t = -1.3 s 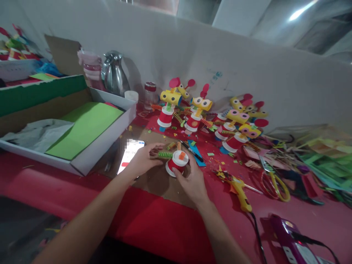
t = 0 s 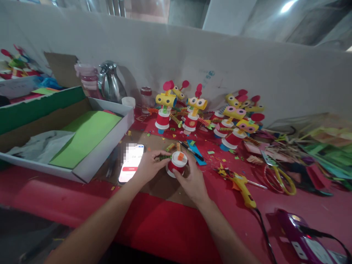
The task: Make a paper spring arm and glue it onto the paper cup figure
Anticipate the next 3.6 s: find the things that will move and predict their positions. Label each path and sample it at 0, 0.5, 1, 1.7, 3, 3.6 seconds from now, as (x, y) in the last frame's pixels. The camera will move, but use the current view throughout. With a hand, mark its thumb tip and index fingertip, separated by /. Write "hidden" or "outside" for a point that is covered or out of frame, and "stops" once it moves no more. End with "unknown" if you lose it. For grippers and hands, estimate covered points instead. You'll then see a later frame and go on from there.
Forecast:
left hand: (171, 157)/(172, 154) (171, 158)/(172, 153) (172, 162)/(172, 148) (170, 162)/(170, 147) (170, 158)/(172, 153) (171, 157)/(170, 152)

